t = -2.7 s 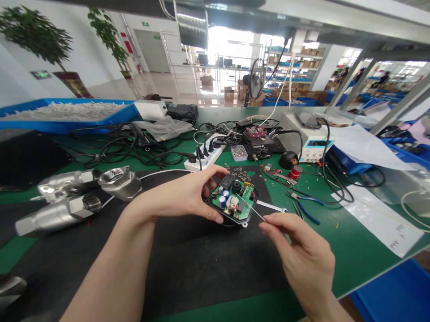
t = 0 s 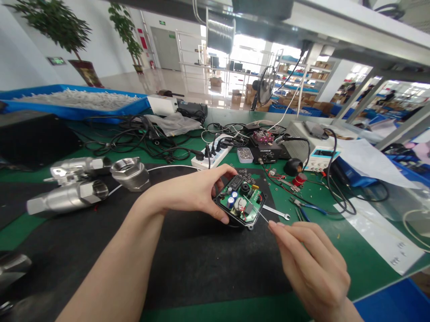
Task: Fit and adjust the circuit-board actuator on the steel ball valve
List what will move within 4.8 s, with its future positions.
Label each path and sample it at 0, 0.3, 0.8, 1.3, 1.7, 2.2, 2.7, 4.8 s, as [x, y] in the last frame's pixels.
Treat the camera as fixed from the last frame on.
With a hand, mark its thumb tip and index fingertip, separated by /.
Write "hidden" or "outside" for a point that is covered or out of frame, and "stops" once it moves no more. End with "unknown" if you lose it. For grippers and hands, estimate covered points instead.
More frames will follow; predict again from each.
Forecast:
circuit-board actuator on steel ball valve: [241, 199] [240, 201] [240, 203] [240, 204] [239, 204] [239, 204] [239, 202] [255, 193]
thin silver hex key: [259, 212] [259, 214] [255, 214] [256, 214] [259, 215] [261, 214] [283, 233] [283, 233]
left hand: [231, 225]/[239, 176] [230, 228]/[238, 177] [227, 228]/[237, 179] [225, 229]/[235, 179] [225, 231]/[235, 180] [224, 232]/[236, 180] [225, 227]/[236, 177] [242, 136]/[228, 139]
right hand: [285, 237]/[271, 225] [270, 235]/[266, 228] [271, 231]/[260, 228] [273, 234]/[261, 227] [272, 235]/[265, 228] [271, 232]/[262, 227] [285, 247]/[279, 240] [247, 223]/[268, 175]

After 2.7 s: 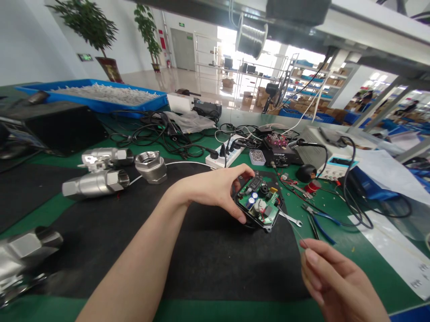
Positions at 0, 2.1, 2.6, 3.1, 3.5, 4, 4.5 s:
circuit-board actuator on steel ball valve: [259, 202] [272, 196] [264, 195] [263, 193] [275, 193] [283, 190] [282, 188]
left hand: [246, 225]/[255, 178] [256, 137]/[242, 139] [255, 137]/[242, 140] unknown
right hand: [306, 252]/[297, 245] [263, 224]/[285, 178] [258, 221]/[280, 179] [263, 221]/[277, 179] [276, 219]/[282, 178] [287, 203]/[284, 175] [280, 202]/[282, 177]

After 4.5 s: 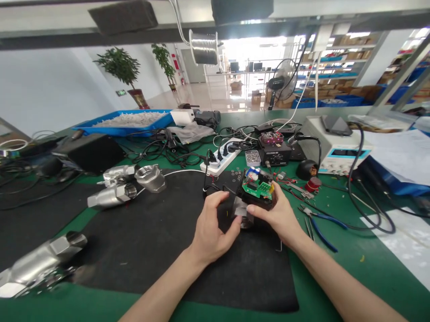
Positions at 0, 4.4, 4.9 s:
right hand: [247, 208]/[260, 179] outside outside

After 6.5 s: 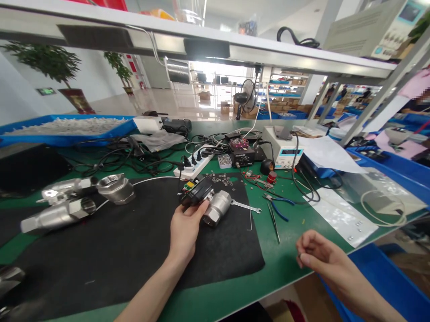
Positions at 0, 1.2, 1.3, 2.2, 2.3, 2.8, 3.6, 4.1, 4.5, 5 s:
circuit-board actuator on steel ball valve: [204, 198] [206, 201] [206, 201] [206, 201] [206, 201] [206, 201] [206, 201] [206, 201] [204, 203] [218, 199]
black and silver tweezers: [274, 222] [274, 222] [274, 222] [279, 230] [290, 233] [313, 263] [300, 298] [302, 270] [304, 252] [312, 238]
small round silver metal piece: hidden [279, 302] [278, 306] [228, 310] [227, 311] [245, 319] outside [263, 286] [269, 259] [281, 238]
left hand: [207, 201]/[199, 197] [272, 313]/[284, 300] [271, 318]/[284, 304] [229, 320]/[223, 310] [228, 319]/[222, 309] outside/[240, 314] outside [194, 258]/[192, 249] [192, 189]/[195, 195] [219, 208]/[196, 190]
right hand: [303, 253]/[305, 251] [285, 307]/[283, 290] [282, 313]/[280, 294] [289, 236]/[277, 232] [296, 238]/[290, 230] [296, 279]/[293, 271] [287, 316]/[285, 319] [286, 280]/[284, 279] [290, 259]/[289, 254] [299, 240]/[297, 237]

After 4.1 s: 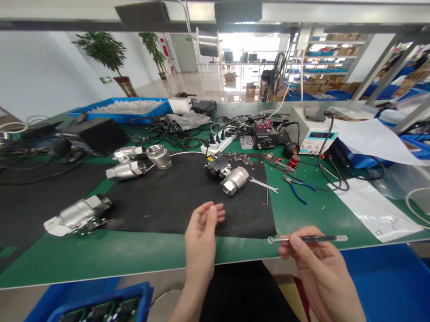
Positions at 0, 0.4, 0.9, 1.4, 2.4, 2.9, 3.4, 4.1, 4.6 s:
circuit-board actuator on steel ball valve: [225, 173] [225, 174] [237, 170] [238, 178] [238, 168] [227, 169] [226, 176] [235, 179] [239, 179]
black and silver tweezers: [310, 239] [314, 225] [325, 214] [299, 183] [265, 147] [250, 145] [246, 154] [254, 154] [256, 151]
small round silver metal piece: [271, 240] [280, 223] [294, 211] [277, 184] [248, 147] [231, 151] [231, 167] [240, 166] [236, 162]
left hand: [215, 210]/[214, 205] [216, 159]/[217, 166] [238, 175]/[218, 160] [229, 191]/[226, 158] [238, 175]/[229, 154] [210, 159]/[225, 160] [229, 184]/[223, 163] [238, 196]/[227, 163] [239, 193]/[221, 157]
right hand: [293, 238]/[292, 238] [300, 225]/[300, 223] [313, 214]/[311, 212] [292, 183]/[293, 183] [258, 144]/[259, 146] [244, 146]/[245, 146] [242, 158]/[244, 161] [250, 157]/[253, 162] [248, 153]/[251, 157]

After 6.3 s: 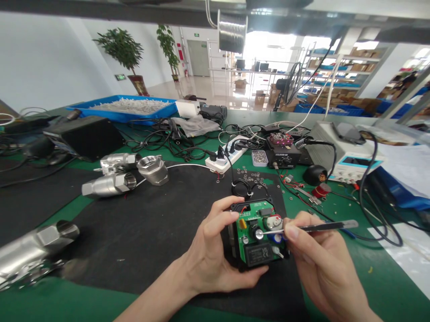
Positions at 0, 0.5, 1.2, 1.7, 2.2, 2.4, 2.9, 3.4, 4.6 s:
circuit-board actuator on steel ball valve: [259, 235] [258, 234] [238, 206] [224, 197] [222, 194] [223, 198] [246, 212] [244, 211] [236, 209]
black and silver tweezers: [311, 228] [309, 228] [318, 207] [314, 202] [317, 202] [315, 201] [313, 203] [293, 190] [290, 188]
small round silver metal piece: [259, 234] [259, 234] [283, 206] [280, 199] [281, 197] [280, 197] [278, 203] [251, 194] [251, 193]
left hand: [256, 267]/[240, 216] [260, 268]/[238, 215] [241, 226]/[215, 184] [216, 193]/[203, 176] [211, 187]/[206, 177] [216, 192]/[205, 176] [249, 235]/[222, 188] [250, 237]/[222, 187] [232, 236]/[227, 178]
right hand: [289, 227]/[292, 239] [289, 228]/[291, 237] [305, 204]/[324, 230] [299, 196]/[317, 218] [301, 195]/[319, 218] [300, 196]/[318, 219] [298, 199]/[318, 221] [274, 186]/[295, 210] [272, 185]/[293, 206]

